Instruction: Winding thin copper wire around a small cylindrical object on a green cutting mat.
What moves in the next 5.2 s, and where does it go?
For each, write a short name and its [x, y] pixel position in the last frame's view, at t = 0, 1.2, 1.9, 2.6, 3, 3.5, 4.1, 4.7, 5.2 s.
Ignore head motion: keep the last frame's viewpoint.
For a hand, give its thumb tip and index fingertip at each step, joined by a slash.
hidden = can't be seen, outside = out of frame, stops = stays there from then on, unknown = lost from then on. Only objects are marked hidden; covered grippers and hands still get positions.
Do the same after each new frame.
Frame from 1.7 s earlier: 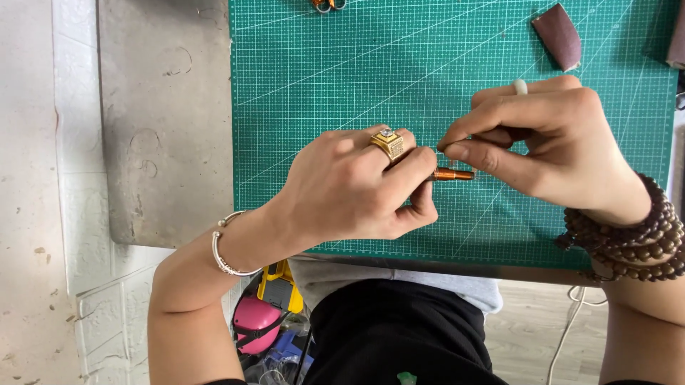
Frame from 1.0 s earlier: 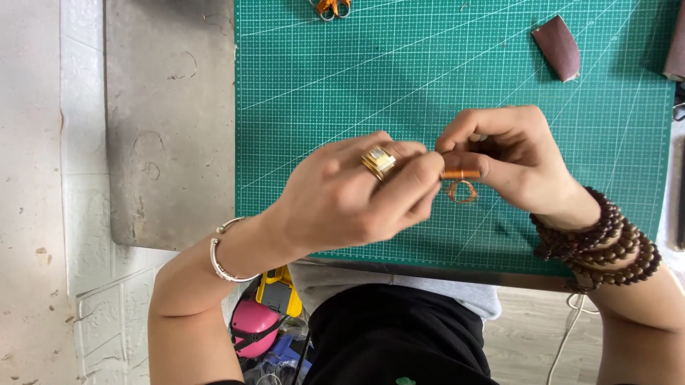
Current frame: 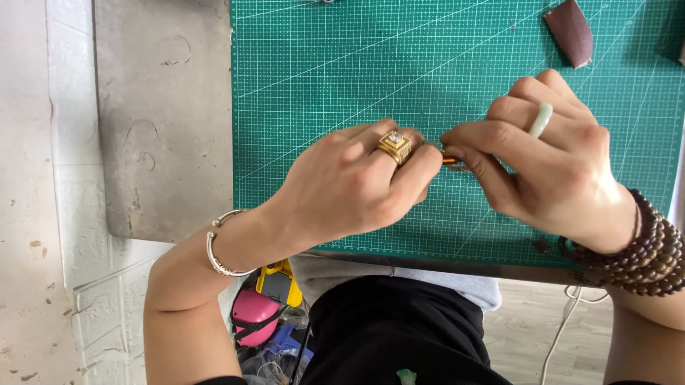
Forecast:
dark cylindrical holder with copper-colored tip: [445, 160] [443, 152] [452, 168] [436, 134] [441, 148] [451, 171] [465, 186] [460, 194] [428, 146]
coil of thin copper wire: hidden hidden hidden hidden [500, 198] [502, 196] [504, 193] [488, 208] [484, 183]
left hand: [426, 142]/[408, 166] [417, 144]/[411, 160] [435, 155]/[415, 174] [426, 140]/[420, 125] [417, 141]/[423, 142] [429, 156]/[430, 164] [445, 170]/[441, 182] [445, 182]/[456, 174] [441, 157]/[447, 128]
right hand: [449, 140]/[450, 138] [451, 157]/[458, 155] [454, 145]/[454, 145] [438, 161]/[440, 164] [453, 163]/[460, 170] [456, 154]/[460, 157] [455, 158]/[455, 160] [467, 181]/[453, 178] [456, 151]/[454, 148]

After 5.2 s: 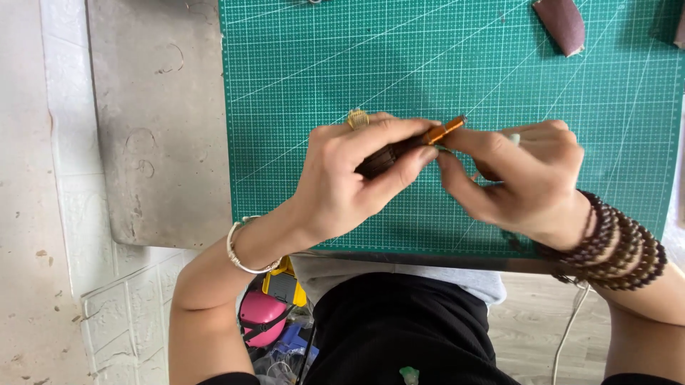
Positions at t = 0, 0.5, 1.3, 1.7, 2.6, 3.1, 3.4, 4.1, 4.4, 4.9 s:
dark cylindrical holder with copper-colored tip: [415, 142] [431, 132] [406, 105] [390, 98] [419, 137] [423, 141] [424, 142] [418, 135] [414, 134] [408, 130]
coil of thin copper wire: [475, 176] [479, 170] [434, 154] [435, 160] [450, 152] [459, 148] [469, 151] [459, 155] stops
left hand: [428, 152]/[433, 123] [423, 143]/[439, 117] [409, 116]/[424, 112] [403, 106]/[407, 113] [417, 140]/[407, 129] [418, 143]/[411, 132] [414, 140]/[414, 139] [410, 140]/[412, 133] [409, 142]/[409, 133] [405, 138]/[406, 134]
right hand: [445, 145]/[444, 142] [444, 137]/[449, 133] [429, 124]/[427, 117] [418, 110]/[415, 111] [427, 109]/[427, 118] [425, 127]/[424, 129] [428, 135]/[421, 135] [428, 137]/[418, 138] [431, 140]/[418, 138] [425, 139]/[414, 137]

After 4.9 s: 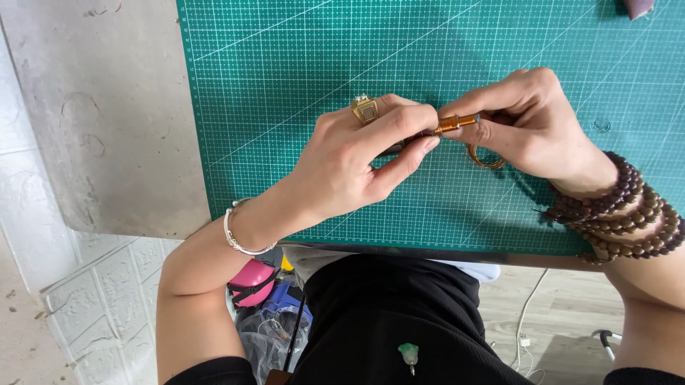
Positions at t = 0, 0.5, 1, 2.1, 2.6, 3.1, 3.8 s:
dark cylindrical holder with copper-colored tip: [436, 127] [411, 93] [406, 101] [446, 143] [410, 102] [411, 98] [422, 127]
coil of thin copper wire: [486, 157] hidden hidden [482, 147] [461, 162] hidden hidden
left hand: [431, 138]/[433, 132] [419, 104]/[410, 93] [420, 116]/[408, 95] [440, 146]/[425, 142] [427, 130]/[408, 97] [424, 124]/[407, 96] [426, 141]/[407, 128]
right hand: [450, 130]/[434, 124] [439, 116]/[436, 103] [446, 99]/[451, 121] [442, 118]/[441, 118] [431, 107]/[426, 112] [433, 110]/[431, 115] [444, 108]/[439, 110]

